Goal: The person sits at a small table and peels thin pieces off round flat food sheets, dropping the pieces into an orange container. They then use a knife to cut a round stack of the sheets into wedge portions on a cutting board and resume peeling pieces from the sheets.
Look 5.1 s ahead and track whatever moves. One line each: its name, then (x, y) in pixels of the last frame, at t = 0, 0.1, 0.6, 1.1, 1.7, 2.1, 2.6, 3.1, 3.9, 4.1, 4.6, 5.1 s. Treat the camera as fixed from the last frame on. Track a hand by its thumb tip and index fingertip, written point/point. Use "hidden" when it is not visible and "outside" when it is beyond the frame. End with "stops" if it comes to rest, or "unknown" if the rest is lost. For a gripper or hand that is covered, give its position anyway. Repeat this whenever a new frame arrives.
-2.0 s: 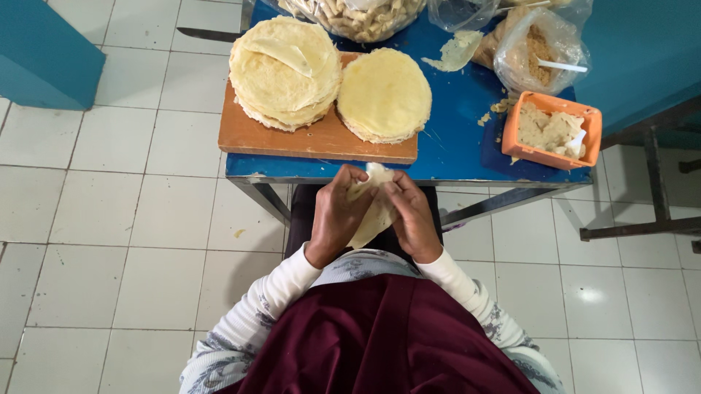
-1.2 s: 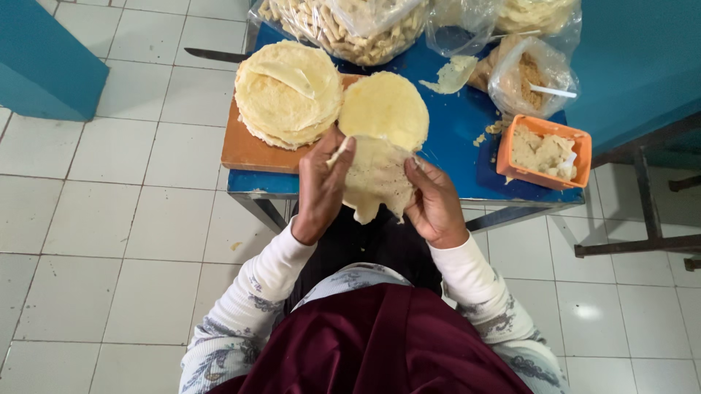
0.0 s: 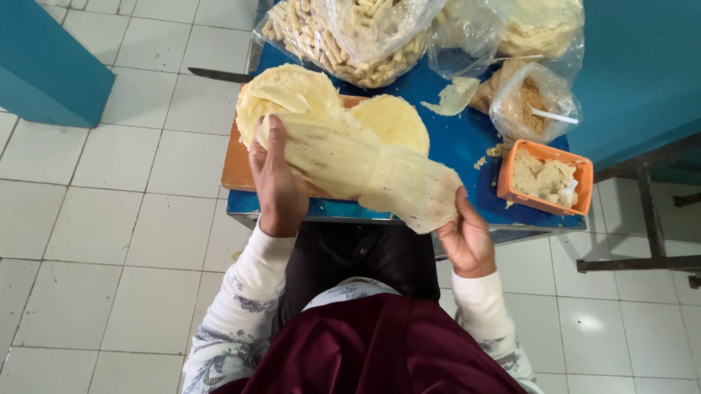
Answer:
thin round pastry sheet: (414, 189) (421, 189) (453, 193) (385, 118) (388, 135) (385, 139) (385, 138) (387, 139) hidden hidden hidden hidden
thin round pastry sheet: (320, 155) (316, 154) (244, 154) (207, 152) (221, 146) (221, 153) (229, 155) (228, 153) (397, 94) (388, 129) stops
left hand: (271, 119)/(285, 101) (262, 121)/(275, 100) (188, 143)/(206, 133) (173, 153)/(178, 145) (193, 142)/(193, 122) (193, 149)/(193, 129) (200, 150)/(201, 132) (204, 149)/(205, 130) (380, 94)/(362, 50) (362, 122)/(346, 72) (362, 136)/(363, 95) (373, 140)/(372, 122)
right hand: (465, 190)/(446, 177) (476, 189)/(458, 176) (488, 181)/(471, 170) (389, 141)/(377, 122) (379, 173)/(364, 146) (404, 111)/(408, 108) (399, 109)/(406, 102) (417, 101)/(413, 86) (434, 87)/(428, 70) (409, 118)/(419, 101) (417, 127)/(422, 107) (403, 165)/(402, 159)

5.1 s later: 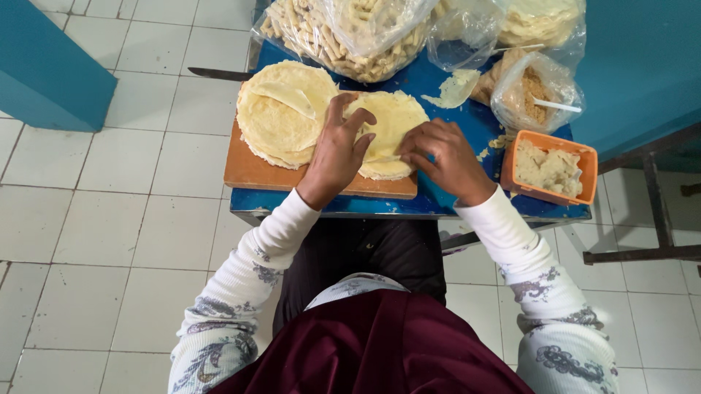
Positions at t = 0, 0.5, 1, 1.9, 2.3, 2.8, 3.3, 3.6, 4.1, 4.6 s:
kitchen knife: (228, 74) (228, 74) (228, 74) (228, 74) (228, 74) (228, 74) (215, 80) (223, 67) (439, 60) (479, 153)
thin round pastry sheet: (389, 128) (404, 74) (389, 118) (384, 132) (386, 134) (386, 134) hidden hidden hidden hidden
left hand: (374, 135)/(373, 117) (390, 61)/(375, 52) (365, 146)/(371, 135) (372, 179)/(376, 154) (404, 188)/(393, 139) (420, 177)/(412, 128) (414, 171)/(419, 132) (416, 170)/(422, 126) (399, 166)/(382, 134) (448, 222)/(444, 193)
right hand: (405, 159)/(404, 153) (428, 37)/(430, 34) (410, 148)/(403, 142) (430, 142)/(404, 135) (415, 111)/(408, 92) (392, 84)/(381, 80) (231, 97)/(214, 93) (222, 62)/(193, 44) (452, 40)/outside (465, 192)/(447, 185)

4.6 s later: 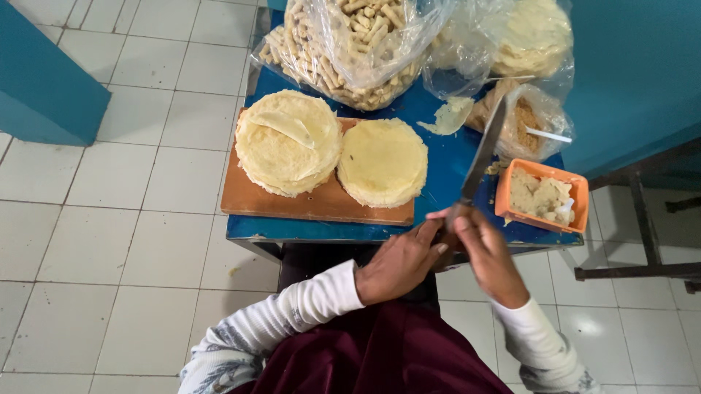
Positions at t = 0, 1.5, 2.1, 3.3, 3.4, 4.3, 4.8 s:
kitchen knife: (474, 181) (399, 172) (394, 169) (401, 177) (401, 176) (400, 182) (408, 185)
left hand: (444, 246)/(439, 217) (372, 187)/(392, 144) (371, 188)/(397, 145) (368, 188)/(395, 145) (366, 187)/(393, 146) (409, 237)/(392, 181) (407, 228)/(387, 176)
right hand: (460, 217)/(442, 209) (417, 200)/(435, 189) (403, 190)/(420, 178) (418, 201)/(436, 191) (413, 202)/(431, 192) (417, 212)/(432, 199) (430, 218)/(448, 208)

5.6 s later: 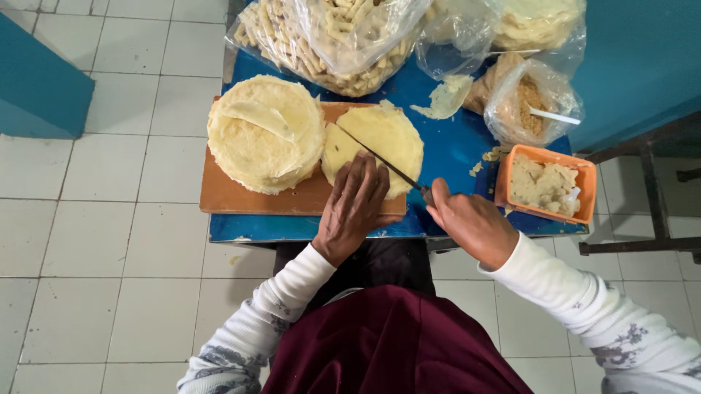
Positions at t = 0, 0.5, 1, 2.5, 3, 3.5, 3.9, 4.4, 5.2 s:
kitchen knife: (403, 176) (403, 171) (396, 173) (401, 180) (432, 203) (418, 169) (386, 160) (394, 167) (435, 67)
left hand: (400, 216)/(380, 164) (398, 209)/(380, 161) (390, 208)/(376, 159) (393, 218)/(382, 167) (398, 218)/(385, 166) (370, 179)/(364, 151) (383, 122)/(381, 101) (377, 137)/(383, 107) (376, 130)/(381, 99)
right hand: (429, 207)/(445, 197) (431, 201)/(447, 185) (424, 207)/(440, 194) (416, 207)/(432, 196) (451, 240)/(467, 226) (438, 206)/(457, 194) (404, 189)/(421, 178) (413, 193)/(431, 188) (417, 126)/(425, 107)

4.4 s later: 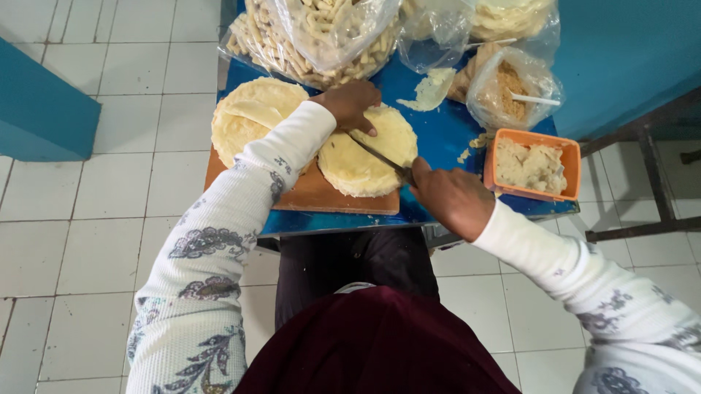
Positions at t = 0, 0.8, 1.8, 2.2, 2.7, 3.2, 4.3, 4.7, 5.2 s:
kitchen knife: (388, 162) (419, 62) (449, 66) (441, 81) (411, 58) (389, 145) (426, 190) (440, 66) (387, 80)
short stack of pastry sheets: (368, 151) (366, 148) (379, 143) (380, 143) (375, 139) (374, 142) stops
left hand: (372, 136)/(376, 107) (369, 128)/(373, 99) (362, 135)/(378, 108) (363, 132)/(366, 90) (338, 120)/(344, 88) (378, 190)/(363, 141) (378, 187)/(367, 144) (375, 167)/(361, 135) (348, 141)/(343, 119)
right hand: (408, 185)/(426, 179) (407, 120)/(414, 102) (419, 122)/(427, 109) (415, 124)/(419, 117) (391, 113)/(402, 100) (400, 173)/(416, 164) (445, 224)/(461, 215) (431, 109)/(435, 92) (387, 120)/(398, 104)

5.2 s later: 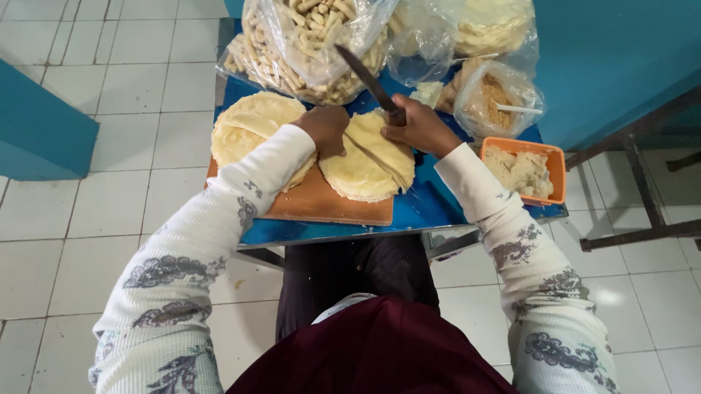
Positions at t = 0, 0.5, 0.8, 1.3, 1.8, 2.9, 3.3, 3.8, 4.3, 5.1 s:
kitchen knife: (379, 94) (381, 102) (403, 98) (433, 104) (483, 141) (456, 135) (399, 201) (394, 205) (391, 202) (389, 196)
short stack of pastry sheets: (366, 156) (366, 160) (355, 172) (357, 171) (362, 169) (369, 172) (366, 182) stops
half-round stack of pastry sheets: hidden hidden (393, 147) (419, 159) (470, 193) (432, 175) stops
left hand: (342, 153)/(337, 133) (339, 158)/(331, 136) (341, 157)/(349, 132) (346, 154)/(357, 128) (351, 140)/(361, 125) (355, 173)/(335, 162) (338, 188)/(328, 165) (362, 199)/(385, 162) (361, 203)/(389, 159) (364, 201)/(389, 158)
right hand: (380, 132)/(390, 117) (385, 140)/(383, 124) (400, 139)/(404, 124) (428, 149)/(429, 129) (481, 187)/(485, 155) (443, 177)/(454, 155) (412, 237)/(419, 216) (412, 239)/(424, 228) (407, 234)/(424, 228) (398, 223)/(412, 215)

